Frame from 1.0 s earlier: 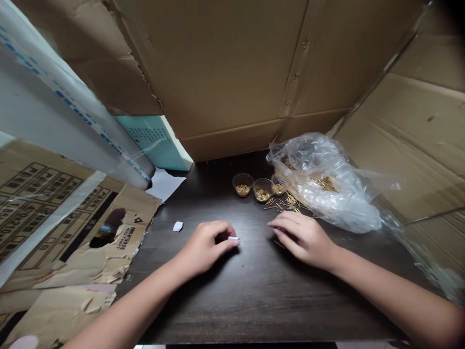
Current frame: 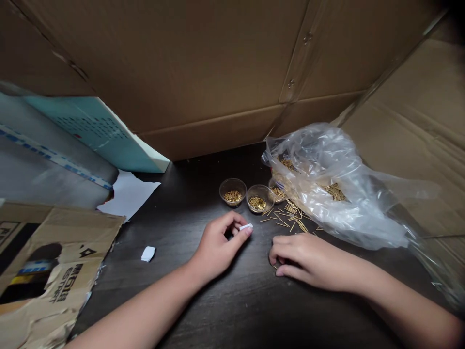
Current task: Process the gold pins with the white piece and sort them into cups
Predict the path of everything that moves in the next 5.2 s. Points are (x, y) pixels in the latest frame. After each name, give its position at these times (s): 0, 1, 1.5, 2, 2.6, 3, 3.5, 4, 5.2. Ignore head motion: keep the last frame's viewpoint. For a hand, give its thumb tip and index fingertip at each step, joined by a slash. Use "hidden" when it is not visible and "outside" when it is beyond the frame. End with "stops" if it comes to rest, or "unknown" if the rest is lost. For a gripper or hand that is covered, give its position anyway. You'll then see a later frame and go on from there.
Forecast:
small white folded piece: (246, 228) (251, 239) (252, 244) (251, 244) (251, 244) (251, 244) (251, 239) (252, 240) hidden
thin gold pin: (276, 267) (265, 239) (262, 240) (262, 239) (263, 241) (261, 241) (278, 233) (285, 236) (284, 256)
left hand: (252, 228)/(247, 231) (258, 239)/(261, 239) (261, 245)/(263, 248) (259, 245)/(260, 249) (260, 246)/(261, 248) (259, 245)/(261, 247) (258, 243)/(261, 236) (253, 244)/(264, 239) (255, 250)/(263, 251)
right hand: (278, 270)/(278, 271) (274, 238)/(267, 240) (269, 239)/(265, 240) (268, 240)/(265, 242) (268, 240)/(267, 246) (266, 241)/(264, 245) (286, 239)/(281, 237) (289, 236)/(290, 230) (290, 254)/(293, 260)

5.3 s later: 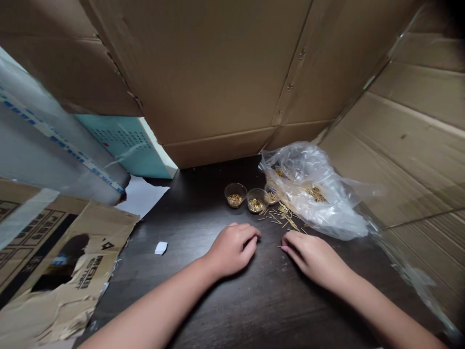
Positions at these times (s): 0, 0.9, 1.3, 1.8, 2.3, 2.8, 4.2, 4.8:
thin gold pin: (280, 246) (308, 224) (294, 223) (277, 221) (259, 218) hidden hidden hidden
left hand: (255, 240)/(262, 242) (254, 230)/(259, 224) (256, 237)/(256, 236) (259, 239)/(258, 240) (252, 226)/(255, 223) (260, 233)/(256, 223) (252, 223)/(251, 229) (254, 227)/(254, 231)
right hand: (285, 246)/(287, 253) (316, 224)/(312, 226) (276, 194)/(272, 196) (276, 190)/(275, 196) (268, 216)/(261, 215) (266, 231)/(257, 224) stops

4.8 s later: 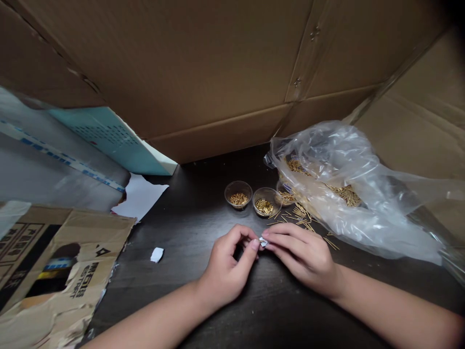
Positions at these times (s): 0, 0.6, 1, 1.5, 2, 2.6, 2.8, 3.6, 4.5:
small white folded piece: (263, 241) (268, 242) (276, 241) (268, 242) (268, 243) (268, 242) (267, 243) (266, 247) (271, 241)
left hand: (258, 242)/(259, 246) (258, 243)/(259, 247) (259, 245)/(261, 250) (262, 248)/(264, 251) (259, 251)/(264, 251) (258, 248)/(260, 250) (257, 247)/(260, 248) (258, 250)/(262, 251) (170, 248)/(166, 245)
right hand: (272, 246)/(263, 239) (273, 246)/(268, 245) (277, 248)/(271, 246) (275, 245)/(268, 245) (273, 251)/(272, 247) (276, 247)/(266, 239) (275, 248)/(266, 239) (269, 250)/(269, 258) (273, 244)/(271, 250)

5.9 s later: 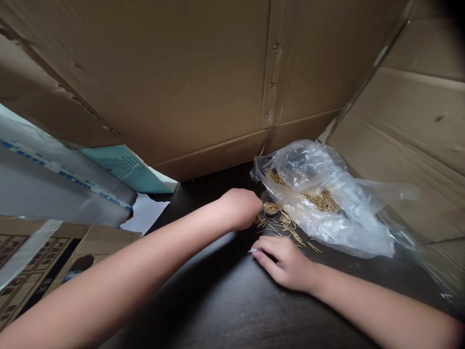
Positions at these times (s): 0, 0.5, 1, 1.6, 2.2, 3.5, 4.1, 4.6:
small white folded piece: (254, 250) (255, 250) (268, 240) (259, 247) (263, 249) (267, 247) (267, 248) (265, 253)
small white folded piece: hidden hidden (246, 207) (237, 246) (234, 247) (247, 249) stops
thin gold pin: (249, 252) (251, 250) (263, 240) (254, 245) (256, 249) (257, 247) (258, 248) (258, 251)
left hand: (251, 214)/(251, 218) (251, 214)/(252, 217) (260, 214)/(258, 220) (254, 247)/(253, 254) (253, 252)/(254, 254) (253, 252)/(260, 247) (256, 254)/(255, 256) (257, 254)/(259, 257)
right hand: (256, 253)/(252, 257) (257, 253)/(253, 257) (268, 242)/(261, 240) (259, 250)/(251, 246) (259, 251)/(256, 250) (261, 249)/(257, 249) (260, 250)/(258, 251) (261, 254)/(255, 253)

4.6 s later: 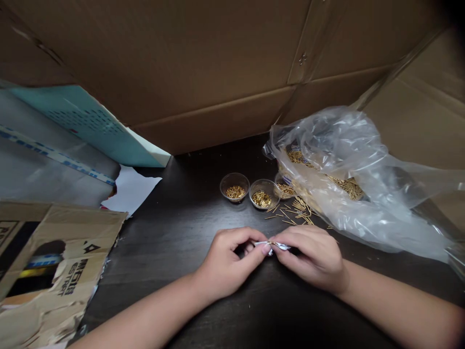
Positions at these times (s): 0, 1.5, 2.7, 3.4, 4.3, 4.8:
small white folded piece: (282, 246) (288, 250) (283, 245) (277, 246) (271, 238) (269, 235)
small white folded piece: (265, 246) (272, 256) (263, 248) (264, 243) (259, 246) (260, 246)
thin gold pin: (272, 243) (278, 251) (272, 246) (268, 243) (264, 241) (263, 238)
left hand: (270, 247)/(271, 249) (284, 261)/(274, 259) (270, 250)/(270, 252) (266, 249)/(270, 246) (257, 242)/(258, 249) (261, 245)/(262, 250)
right hand: (276, 246)/(270, 246) (280, 251)/(276, 254) (276, 248)/(271, 246) (273, 248)/(268, 248) (271, 242)/(266, 248) (268, 241)/(263, 242)

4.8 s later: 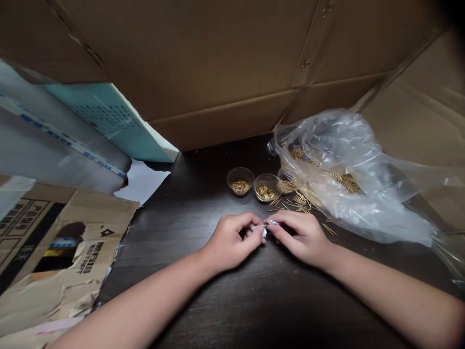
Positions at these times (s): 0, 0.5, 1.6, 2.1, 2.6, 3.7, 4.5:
small white folded piece: (272, 222) (278, 225) (271, 224) (272, 227) (273, 227) (269, 236) (270, 228)
thin gold pin: (266, 225) (269, 226) (265, 225) (267, 227) (267, 227) (265, 235) (265, 229)
left hand: (264, 231)/(265, 236) (265, 228)/(268, 234) (264, 229)/(264, 236) (264, 230)/(265, 237) (265, 229)/(265, 237) (262, 237)/(262, 246) (261, 235)/(263, 235)
right hand: (271, 227)/(266, 228) (272, 229)/(269, 230) (271, 226)/(267, 228) (272, 229)/(268, 231) (273, 231)/(268, 233) (275, 235)/(267, 241) (272, 231)/(268, 232)

